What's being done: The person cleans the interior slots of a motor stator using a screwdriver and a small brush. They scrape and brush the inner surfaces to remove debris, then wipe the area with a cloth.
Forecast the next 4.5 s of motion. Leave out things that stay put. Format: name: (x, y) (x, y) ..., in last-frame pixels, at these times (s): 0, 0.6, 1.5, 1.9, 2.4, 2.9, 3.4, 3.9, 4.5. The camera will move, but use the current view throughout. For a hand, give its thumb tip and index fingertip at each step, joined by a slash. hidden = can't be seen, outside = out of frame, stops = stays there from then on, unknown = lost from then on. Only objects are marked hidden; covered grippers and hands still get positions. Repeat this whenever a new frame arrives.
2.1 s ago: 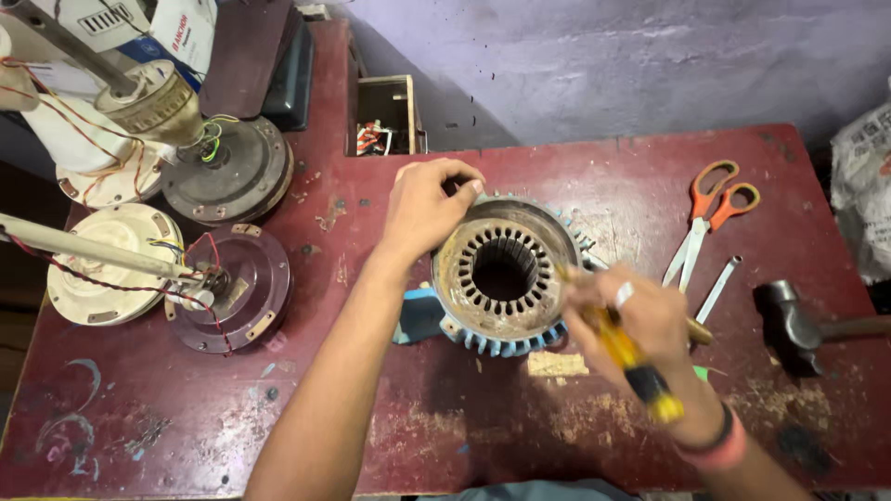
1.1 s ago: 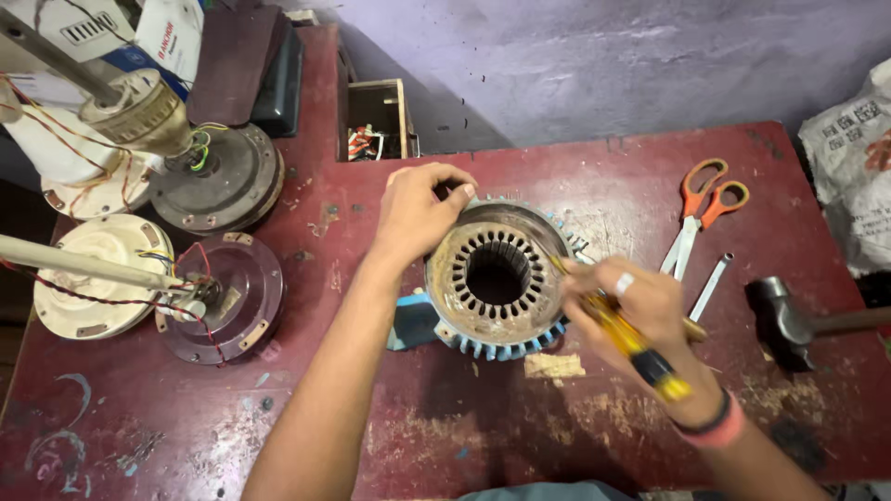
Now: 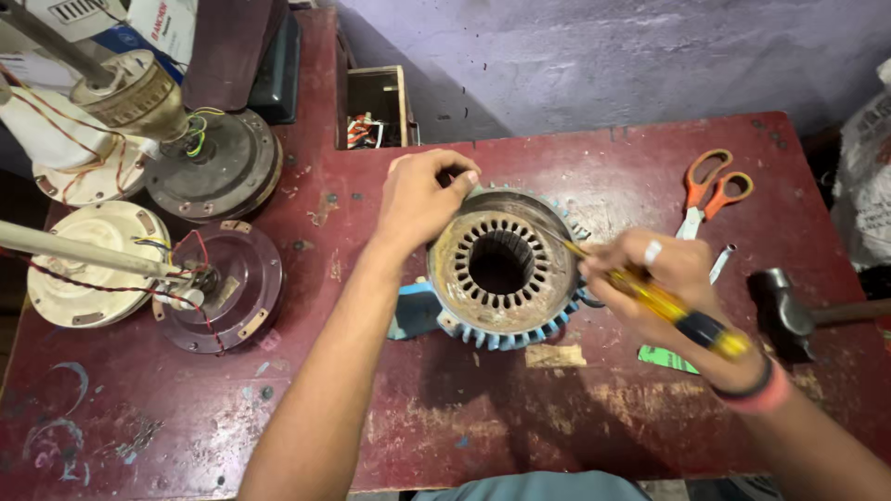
yellow screwdriver with black tape: (651, 298) (751, 275) (700, 282) (622, 321) (694, 319) (643, 308) (628, 346) (624, 319) (580, 260)
blue finned motor stator: (501, 264) (498, 268) (498, 268) (486, 259) (485, 273) stops
left hand: (473, 176)/(472, 169) (470, 182)/(471, 173) (448, 196)/(467, 192) (436, 215)/(444, 195) (374, 262)/(398, 226) (388, 259)/(400, 235) (405, 254)/(407, 241) (423, 259)/(419, 228) (421, 260)/(421, 227)
right hand: (592, 269)/(604, 268) (678, 258)/(687, 266) (670, 264)/(686, 267) (592, 304)/(605, 304) (633, 301)/(642, 302) (602, 303)/(608, 305) (583, 342)/(574, 332) (573, 336)/(570, 329) (539, 294)/(540, 289)

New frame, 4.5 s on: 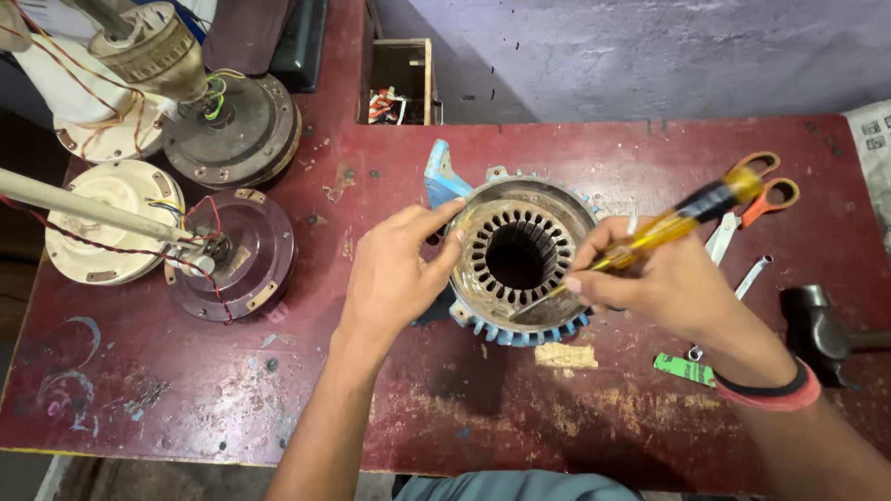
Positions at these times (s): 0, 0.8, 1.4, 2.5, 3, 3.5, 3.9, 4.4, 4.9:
yellow screwdriver with black tape: (633, 250) (554, 190) (556, 197) (559, 194) (538, 210) (539, 202) (545, 201) (531, 209) (633, 314)
right hand: (582, 284)/(584, 278) (533, 268)/(527, 232) (540, 276)/(533, 247) (539, 272)/(532, 235) (535, 284)/(526, 253) (538, 275)/(523, 247) (539, 278)/(523, 250) (524, 280)/(511, 254) (543, 328)/(542, 314)

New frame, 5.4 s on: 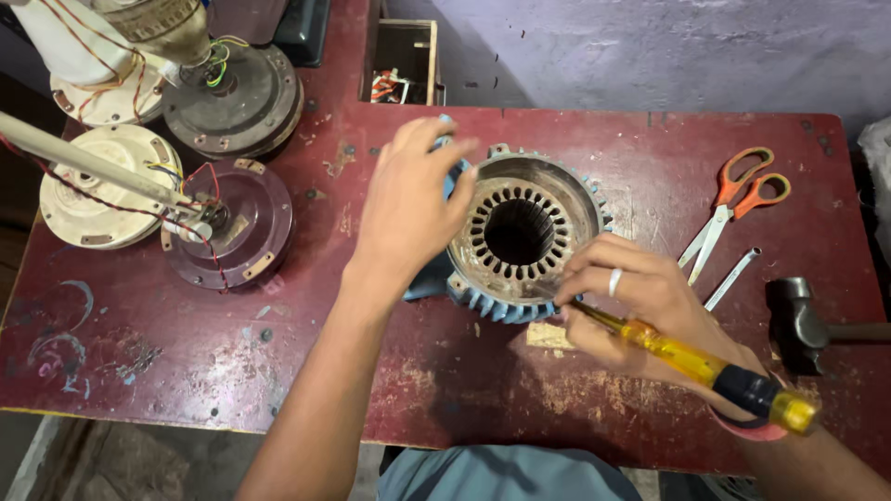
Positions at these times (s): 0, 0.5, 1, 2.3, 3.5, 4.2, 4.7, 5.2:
yellow screwdriver with black tape: (654, 342) (632, 294) (641, 286) (627, 344) (646, 321) (633, 317) (648, 330) (651, 321)
left hand: (474, 173)/(467, 155) (480, 184)/(486, 159) stops
right hand: (576, 317)/(563, 302) (582, 239)/(574, 236) (588, 220)/(582, 231) (554, 316)/(567, 306) (569, 307)/(577, 298) (560, 307)/(565, 296) (574, 310)/(584, 303) (566, 309)/(574, 300)

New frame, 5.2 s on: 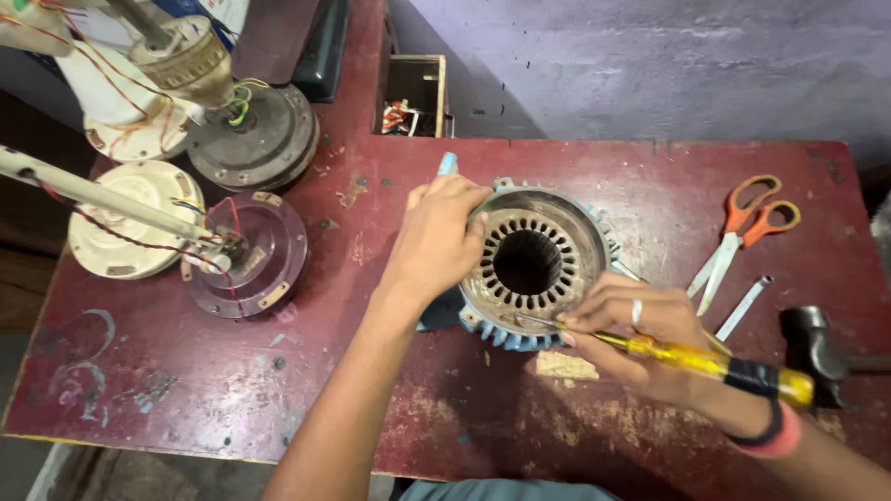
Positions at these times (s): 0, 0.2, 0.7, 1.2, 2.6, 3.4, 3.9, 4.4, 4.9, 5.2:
yellow screwdriver with black tape: (654, 351) (651, 361) (623, 363) (615, 382) (598, 320) (501, 184) (501, 174) (496, 181) (477, 193) (475, 193)
left hand: (480, 216)/(486, 192) (479, 215)/(487, 191) (482, 216)/(489, 194) (484, 216)/(490, 192) (482, 215)/(488, 191) (470, 197)/(464, 185) stops
right hand: (569, 338)/(577, 329) (567, 344)/(577, 335) (549, 346)/(564, 339) (532, 340)/(545, 336) (522, 304)/(530, 304) (480, 257)/(487, 229) (481, 256)/(486, 225) (477, 263)/(480, 230) (476, 268)/(479, 236) (472, 269)/(474, 239)

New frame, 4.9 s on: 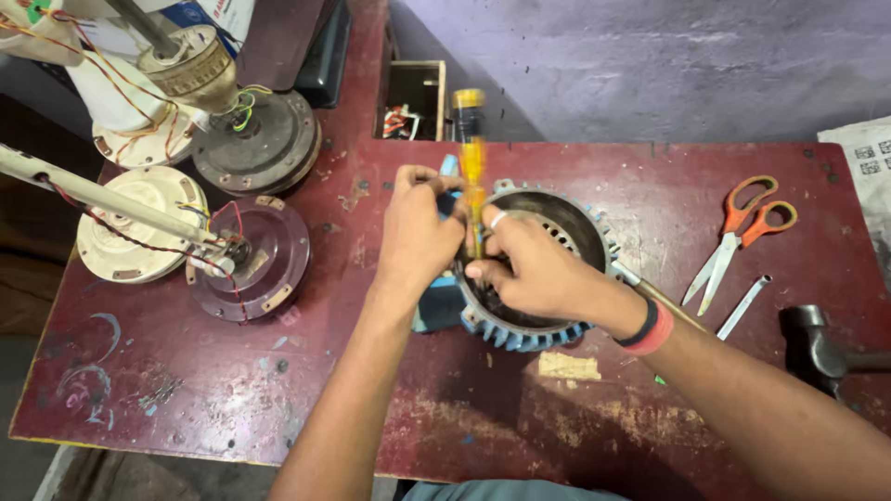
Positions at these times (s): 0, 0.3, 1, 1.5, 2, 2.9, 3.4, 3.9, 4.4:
yellow screwdriver with black tape: (473, 192) (474, 191) (486, 184) (479, 185) (480, 173) (472, 167) (587, 153) (677, 300) (601, 345)
right hand: (473, 265)/(475, 233) (468, 265)/(471, 236) (475, 256)/(480, 227) (469, 262)/(475, 229) (467, 260)/(471, 228) (475, 260)/(470, 215) (535, 243)/(539, 246) (626, 354)/(640, 346) (604, 368)/(622, 348)

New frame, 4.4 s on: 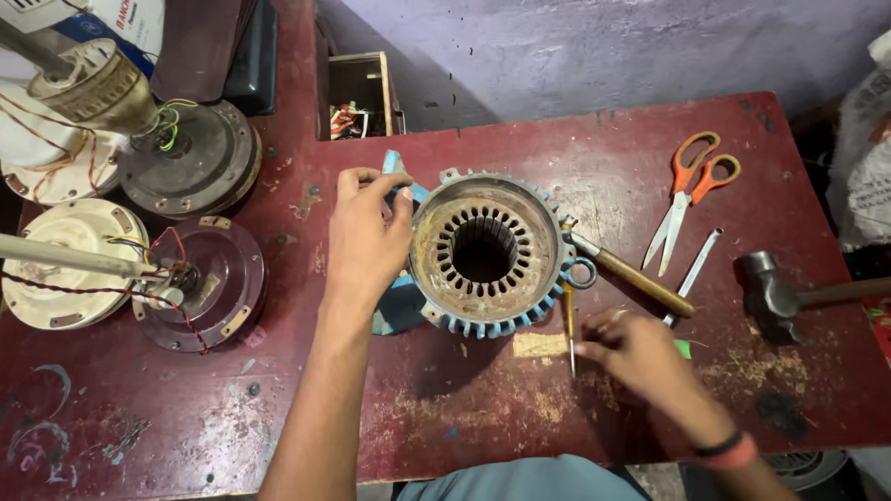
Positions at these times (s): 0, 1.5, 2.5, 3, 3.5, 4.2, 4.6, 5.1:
green sandpaper strip: (677, 348) (427, 240) (418, 235) (417, 244) (420, 240) (412, 267) (421, 232) (419, 241)
right hand: (577, 349)/(592, 326) (459, 283)/(428, 259) (463, 246)/(456, 231) (448, 268)/(435, 245) (471, 249)/(447, 232) (459, 261)/(428, 251) (461, 246)/(450, 234) (452, 248)/(452, 238)

